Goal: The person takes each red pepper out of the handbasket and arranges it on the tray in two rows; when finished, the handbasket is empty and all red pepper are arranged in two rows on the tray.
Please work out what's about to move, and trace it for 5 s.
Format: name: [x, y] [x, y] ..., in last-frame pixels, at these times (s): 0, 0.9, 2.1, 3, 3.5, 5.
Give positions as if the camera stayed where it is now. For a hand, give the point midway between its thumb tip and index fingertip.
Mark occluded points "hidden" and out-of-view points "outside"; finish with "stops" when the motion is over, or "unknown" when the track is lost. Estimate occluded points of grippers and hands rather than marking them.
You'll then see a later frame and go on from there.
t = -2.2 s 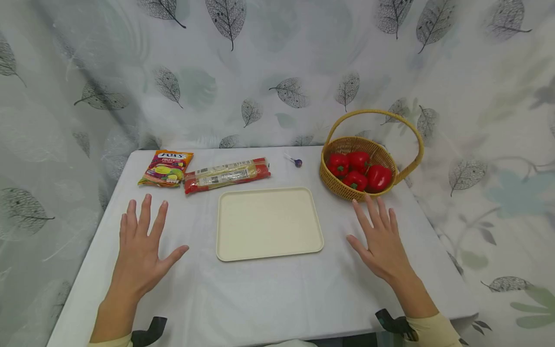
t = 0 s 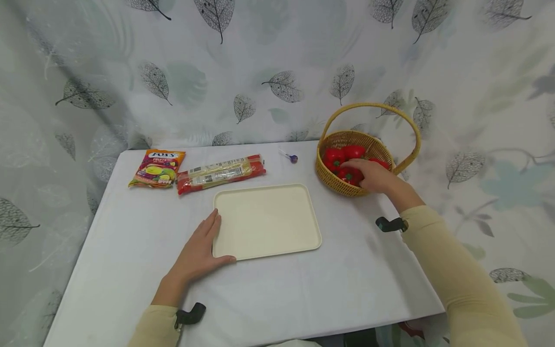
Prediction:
red bell pepper: [350, 176] [350, 171] [353, 160] [298, 168] [274, 174] [231, 189]
right hand: [355, 175] [355, 170] [359, 159] [304, 168] [279, 172] [235, 188]

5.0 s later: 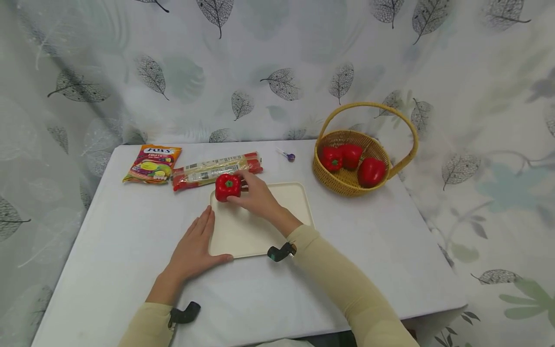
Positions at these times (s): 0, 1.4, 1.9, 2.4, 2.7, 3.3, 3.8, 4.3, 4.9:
right hand: [232, 186] [231, 188] [240, 185] [263, 177] [275, 175] [297, 167] [320, 163] [340, 156] [340, 157]

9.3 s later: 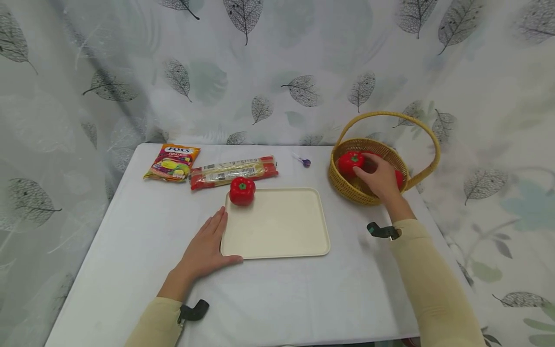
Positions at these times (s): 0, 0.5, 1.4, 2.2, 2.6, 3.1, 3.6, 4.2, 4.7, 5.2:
red bell pepper: [350, 164] [354, 161] [345, 162] [328, 173] [320, 178] [313, 184] [311, 188] stops
right hand: [361, 161] [364, 158] [355, 159] [338, 171] [329, 176] [322, 182] [319, 186] stops

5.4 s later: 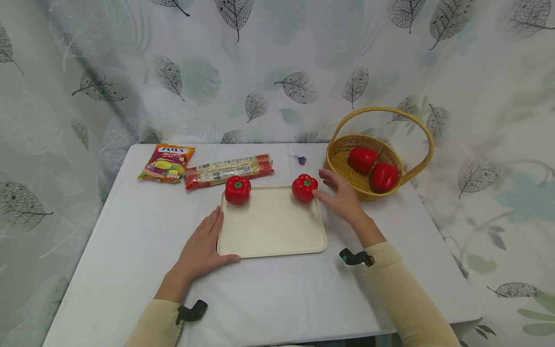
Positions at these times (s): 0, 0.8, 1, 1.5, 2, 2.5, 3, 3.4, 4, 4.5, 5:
right hand: [318, 181] [342, 163] [350, 158] [364, 153] [369, 151] [370, 152] [372, 158] [369, 160] [364, 152] stops

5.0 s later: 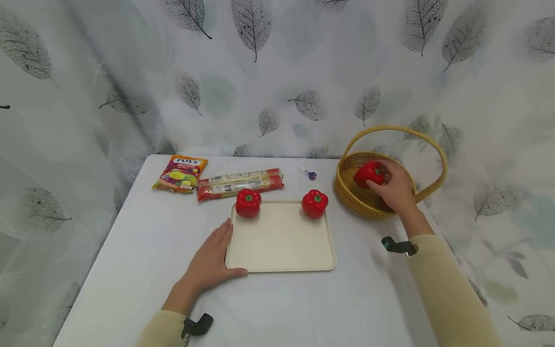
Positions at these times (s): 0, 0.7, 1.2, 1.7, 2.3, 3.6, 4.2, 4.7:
red bell pepper: [369, 174] [373, 176] [370, 179] [364, 182] [349, 188] [286, 215] [262, 228] [250, 237]
right hand: [375, 171] [377, 172] [376, 175] [369, 179] [356, 185] [287, 216] [263, 229] [250, 239]

